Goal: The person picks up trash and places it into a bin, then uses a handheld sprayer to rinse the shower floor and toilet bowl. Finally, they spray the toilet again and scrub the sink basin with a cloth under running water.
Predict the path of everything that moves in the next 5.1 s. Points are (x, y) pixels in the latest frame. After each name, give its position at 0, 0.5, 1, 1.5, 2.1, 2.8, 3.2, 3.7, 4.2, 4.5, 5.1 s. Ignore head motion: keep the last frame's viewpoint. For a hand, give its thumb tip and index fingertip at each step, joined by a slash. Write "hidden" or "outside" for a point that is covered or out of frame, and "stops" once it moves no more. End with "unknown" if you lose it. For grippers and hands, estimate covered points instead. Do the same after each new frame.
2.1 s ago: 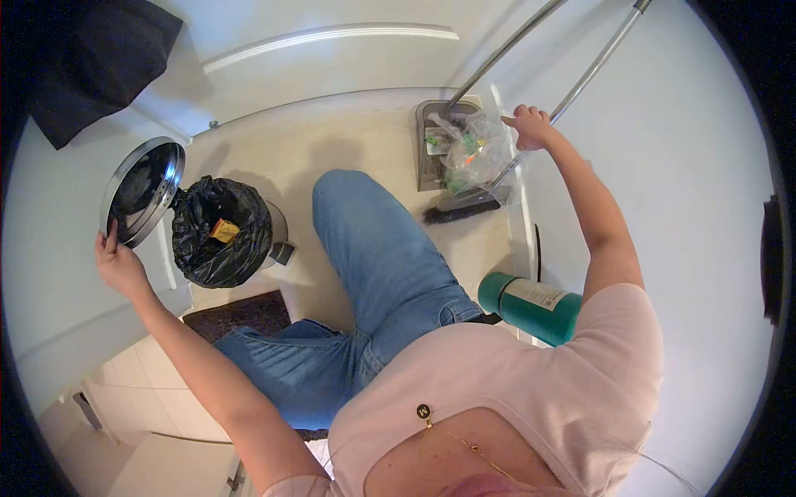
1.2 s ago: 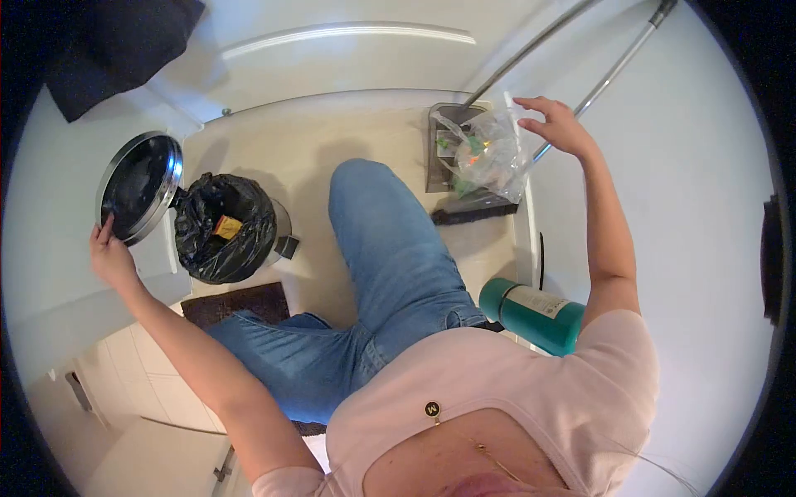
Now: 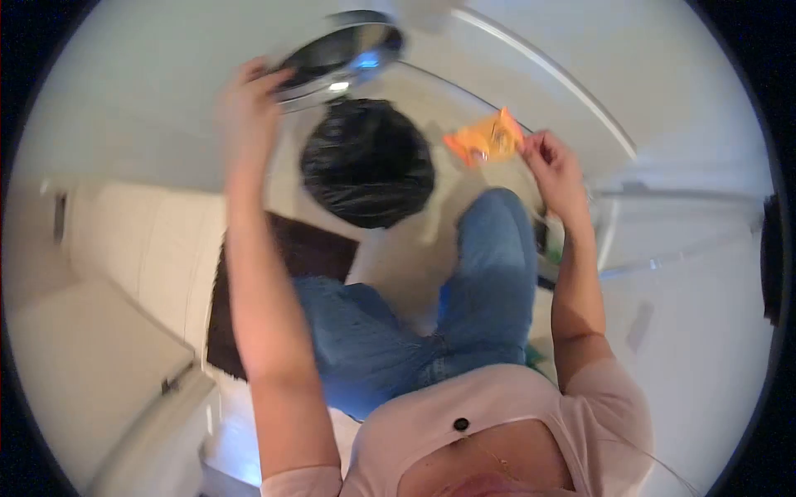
round steel bin lid: (333, 60) (333, 63) (336, 64) (337, 63) (343, 67) (339, 67) (341, 70) (354, 67) (408, 80) (397, 84) (399, 184)
pedal bin with black liner: (367, 164) (367, 164) (367, 164) (367, 164) (367, 164) (367, 164) (367, 164) (367, 164) (390, 179) (392, 193) (408, 199)
orange snack wrapper: (486, 138) (574, 207) (637, 245) (641, 244) (626, 249) stops
clear plastic bag of trash: hidden (581, 243) (601, 244) (616, 252) (608, 241) stops
left hand: (264, 95)/(289, 67) (256, 85)/(275, 67) (256, 82)/(273, 67) (254, 84)/(271, 67) (261, 90)/(278, 73) (261, 84)/(276, 70) (256, 91)/(276, 75) (268, 102)/(293, 70) (319, 109)/(349, 86) (313, 110)/(345, 85) (326, 176)/(329, 164)
right hand: (522, 146)/(524, 150) (579, 202)/(580, 200) (639, 236)/(639, 237) (641, 247)/(639, 248) (639, 238)/(648, 238) (658, 248)/(653, 237) (650, 205)/(650, 196) (526, 179)/(514, 163) (423, 237)/(422, 231) (434, 253)/(420, 231) (554, 181)/(545, 169)

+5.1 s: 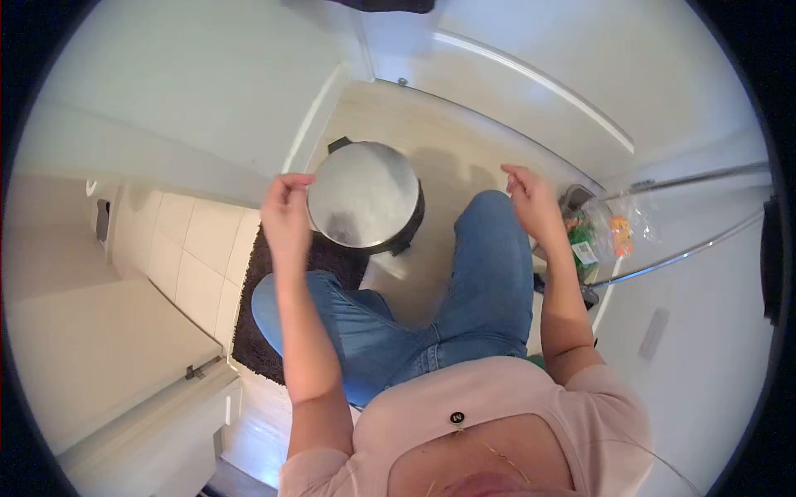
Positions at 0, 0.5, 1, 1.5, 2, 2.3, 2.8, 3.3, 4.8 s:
round steel bin lid: (363, 194) (355, 191) (310, 184) (310, 184) (310, 184) (310, 184) (310, 184) hidden hidden
pedal bin with black liner: (371, 205) (364, 198) (323, 189) (323, 189) (323, 189) (323, 189) (323, 189) hidden hidden
left hand: (306, 190)/(310, 181) (388, 233)/(403, 216) (387, 210)/(381, 196) (280, 401)/(223, 335) unknown
right hand: (513, 183)/(506, 173) (584, 193)/(562, 188) (475, 165)/(458, 166) unknown

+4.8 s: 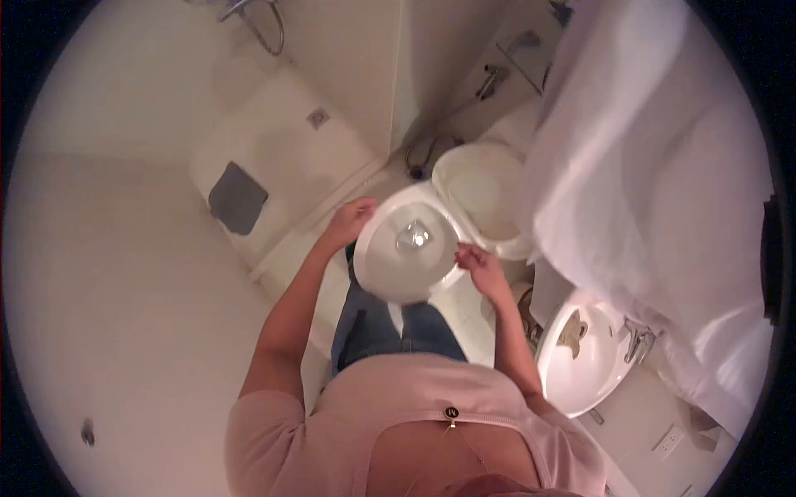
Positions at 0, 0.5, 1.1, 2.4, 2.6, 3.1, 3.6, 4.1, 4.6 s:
chrome handheld bidet sprayer: (490, 82) (489, 71) (438, 113) (409, 237) (409, 242) (407, 238) (408, 238) (399, 240) (401, 237)
left hand: (372, 212)/(375, 204) (493, 84)/(486, 77) (433, 119)/(437, 123) (414, 261)/(407, 262) (412, 267)/(407, 265) (410, 261)/(403, 265) (409, 259)/(402, 264) (394, 264)/(390, 266) (401, 260)/(395, 267)
right hand: (462, 251)/(459, 247) (458, 229)/(455, 228) (457, 242)/(451, 242) (421, 232)/(423, 230) (414, 239)/(418, 237) (427, 241)/(423, 245) (447, 260)/(461, 255) (367, 252)/(370, 235) (419, 245)/(416, 248)

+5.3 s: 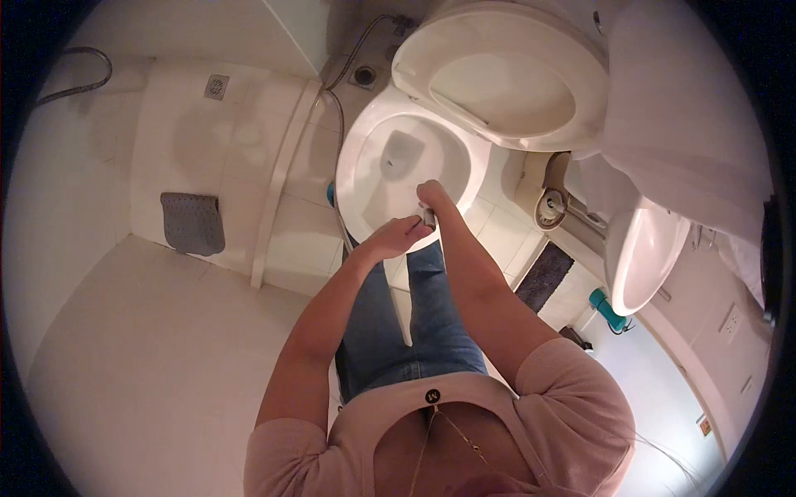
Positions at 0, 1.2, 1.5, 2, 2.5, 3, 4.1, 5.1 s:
chrome handheld bidet sprayer: (427, 220) (414, 215) (421, 211) (417, 205) (413, 197) outside outside outside
left hand: (430, 229)/(416, 233) (413, 241)/(404, 221) (421, 236)/(417, 219) (405, 229)/(411, 210) (408, 211)/(413, 201) (335, 136)/(287, 107) (291, 240)/(281, 226) (375, 301)/(359, 282)
right hand: (422, 196)/(424, 196) (419, 175)/(416, 180) (420, 170)/(418, 175) (429, 170)/(423, 178) (403, 194)/(412, 184) outside unknown

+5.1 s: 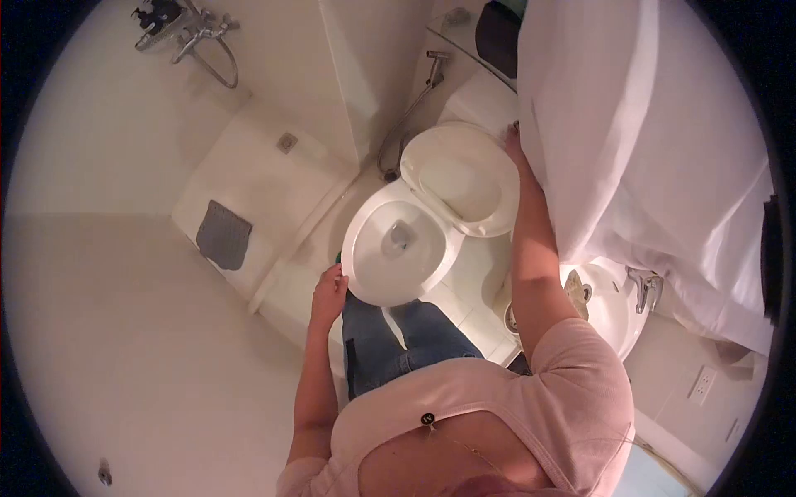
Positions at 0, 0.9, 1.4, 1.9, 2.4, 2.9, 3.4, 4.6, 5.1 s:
beige cleaning cloth: (576, 293) (576, 293) (576, 293) (576, 293) (576, 293) (576, 293) (576, 293) (590, 307) (586, 301)
left hand: (345, 277)/(340, 264) (319, 351)/(311, 339) (342, 383)/(331, 375) (345, 393)/(333, 384) (355, 401)/(344, 394) (341, 372)/(330, 359) (377, 367)/(373, 354) (615, 310)/(614, 305) (617, 293)/(616, 294)
right hand: (503, 124)/(515, 120) (496, 135)/(511, 126) (493, 127)/(510, 119) (487, 123)/(506, 115) (483, 120)/(500, 109) (469, 233)/(483, 200) (555, 359)/(557, 346) (660, 309)/(665, 302) (605, 314)/(606, 302)

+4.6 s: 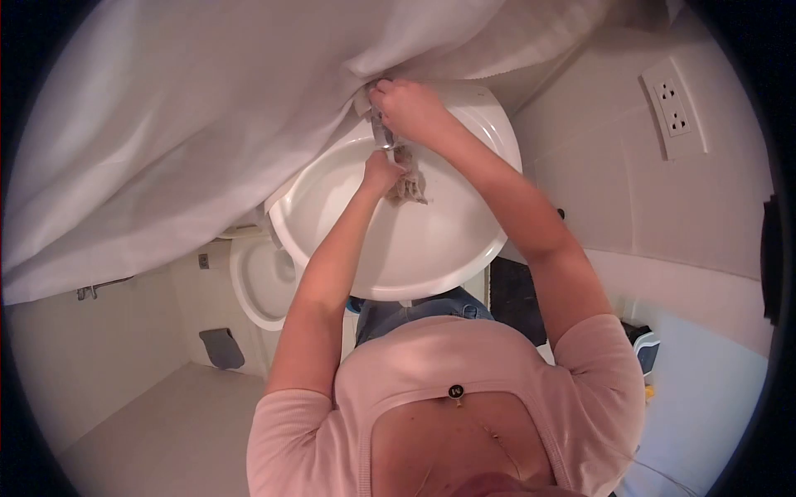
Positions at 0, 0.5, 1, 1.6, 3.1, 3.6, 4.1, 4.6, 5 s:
beige cleaning cloth: (407, 183) (382, 187) (394, 186) (388, 192) (399, 180) (409, 201) (403, 187) (389, 195) (395, 187)
left hand: (402, 164)/(399, 161) (337, 166)/(346, 164) (367, 154)/(375, 159) (365, 168)/(385, 169) (393, 163)/(393, 166) (386, 165)/(399, 186) (391, 174)/(390, 170) (377, 174)/(391, 173) (377, 163)/(394, 161)
right hand: (388, 112)/(383, 98) (402, 179)/(396, 166) (388, 170)/(388, 171) (377, 169)/(385, 169) (399, 164)/(392, 167) (394, 172)/(387, 181) (414, 160)/(420, 158) (374, 182)/(373, 175) (397, 151)/(398, 156)

